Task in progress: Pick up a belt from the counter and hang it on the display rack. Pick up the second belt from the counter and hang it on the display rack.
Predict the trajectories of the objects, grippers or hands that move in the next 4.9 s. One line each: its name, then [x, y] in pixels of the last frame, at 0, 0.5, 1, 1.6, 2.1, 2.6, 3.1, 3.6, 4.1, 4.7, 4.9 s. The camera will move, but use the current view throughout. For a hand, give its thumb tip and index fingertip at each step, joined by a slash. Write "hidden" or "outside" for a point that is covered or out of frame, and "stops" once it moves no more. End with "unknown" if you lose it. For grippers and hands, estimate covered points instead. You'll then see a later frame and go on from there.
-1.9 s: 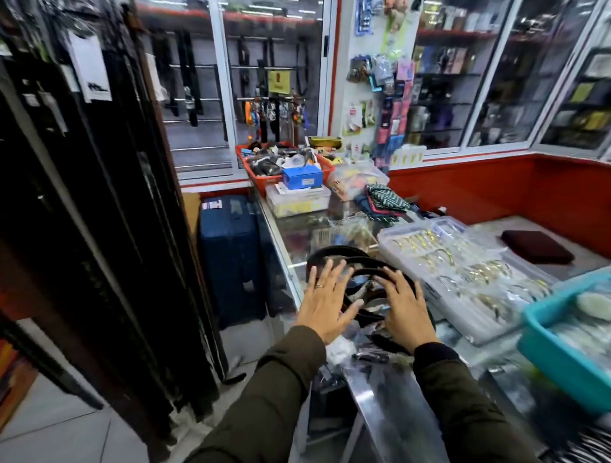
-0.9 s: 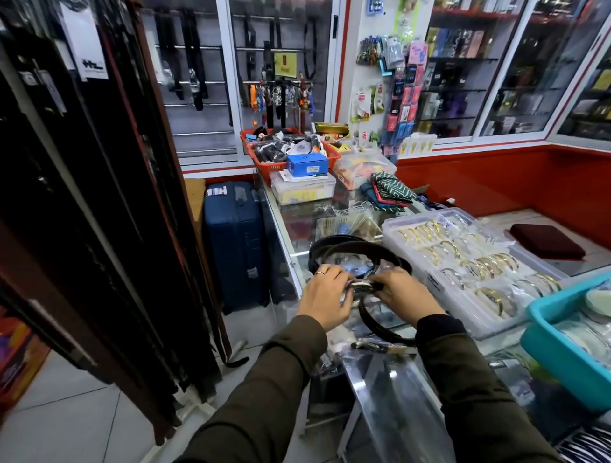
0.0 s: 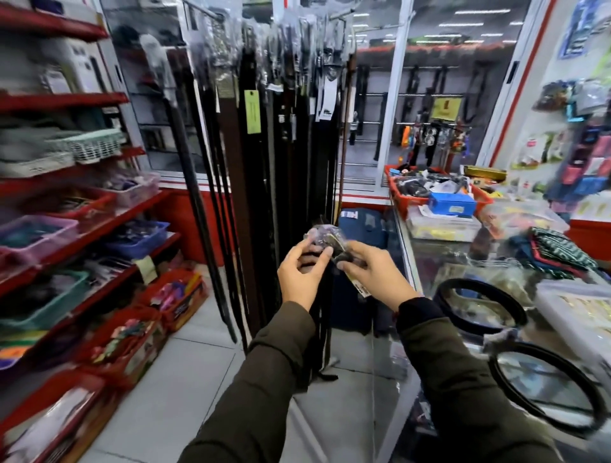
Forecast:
black belt with plastic-wrapped buckle: [325, 272] [284, 288] [244, 230] [212, 180] [220, 184] [221, 194] stops
dark belt with yellow-white tag: [546, 387] [546, 387] [546, 387] [546, 387] [546, 387] [546, 387] [546, 387] [546, 387] [537, 389] [430, 339] [399, 333]
left hand: [328, 251]/[317, 241] [279, 207]/[275, 203] [221, 135]/[221, 128] [171, 30]/[179, 34] [186, 62]/[189, 59] [259, 170]/[259, 143] [373, 275]/[377, 251] [499, 390]/[515, 355] [480, 388]/[497, 386] [394, 307]/[379, 287] [378, 287]/[377, 289]
right hand: [340, 267]/[337, 248] [289, 238]/[288, 215] [237, 130]/[239, 119] [195, 35]/[201, 26] [218, 72]/[218, 52] [292, 167]/[300, 138] [407, 285]/[414, 258] [528, 418]/[536, 392] [514, 425]/[512, 416] [418, 337]/[422, 334] [388, 301]/[389, 296]

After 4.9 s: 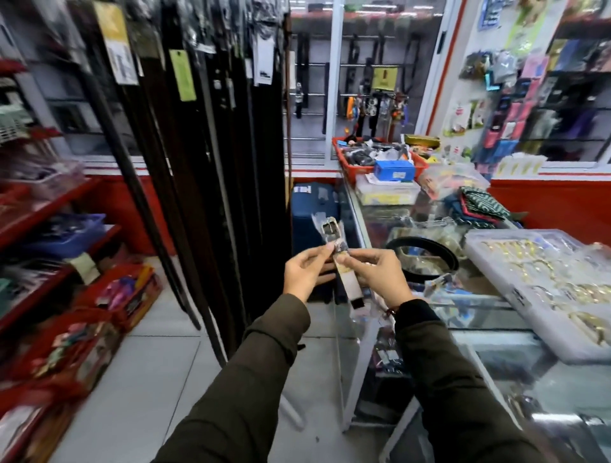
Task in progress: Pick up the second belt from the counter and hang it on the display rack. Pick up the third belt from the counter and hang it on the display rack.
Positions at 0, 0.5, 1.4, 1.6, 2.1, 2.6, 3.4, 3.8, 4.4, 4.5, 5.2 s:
dark belt with yellow-white tag: [351, 286] [287, 268] [164, 155] [146, 147] [149, 147] [164, 155] stops
black belt with silver buckle: [422, 259] [422, 259] [422, 259] [422, 259] [422, 259] [422, 259] [422, 259] [422, 259] [417, 260] [408, 259] [327, 256]
left hand: [330, 249]/[330, 252] [280, 201]/[278, 194] outside outside outside [162, 77]/[144, 30] [359, 232]/[359, 210] [424, 290]/[413, 262] [398, 278]/[390, 274] [388, 276]/[381, 273] [309, 232]/[308, 233]
right hand: [340, 260]/[341, 255] [297, 212]/[294, 209] outside outside outside [199, 81]/[190, 61] [378, 231]/[386, 212] [438, 288]/[435, 262] [409, 286]/[415, 288] [399, 283]/[411, 285] [320, 242]/[315, 238]

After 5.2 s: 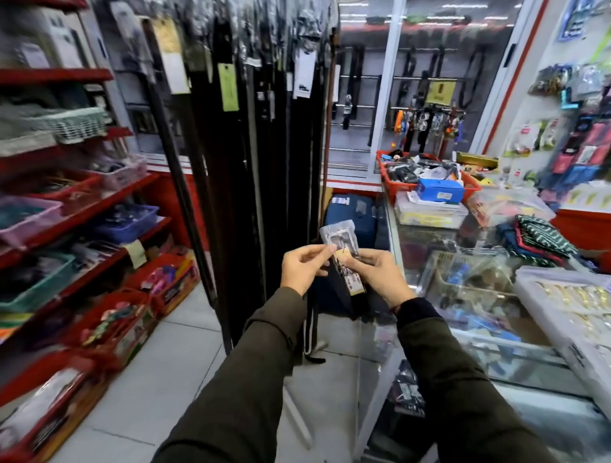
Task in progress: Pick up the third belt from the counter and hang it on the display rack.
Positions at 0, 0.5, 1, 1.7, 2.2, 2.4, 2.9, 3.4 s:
black belt with silver buckle: [347, 277] [302, 271] [300, 201] [326, 156] [319, 152] stops
left hand: [332, 249]/[331, 249] [289, 169]/[287, 168] [289, 108]/[284, 99] [323, 37]/[316, 34] [314, 59]/[309, 18] [317, 76]/[316, 28] [298, 71]/[293, 20] [172, 51]/outside
right hand: [342, 261]/[338, 256] [308, 206]/[310, 195] [308, 120]/[308, 110] [340, 42]/[335, 40] [352, 54]/[352, 24] [336, 66]/[338, 30] [318, 60]/[330, 21] [211, 44]/outside

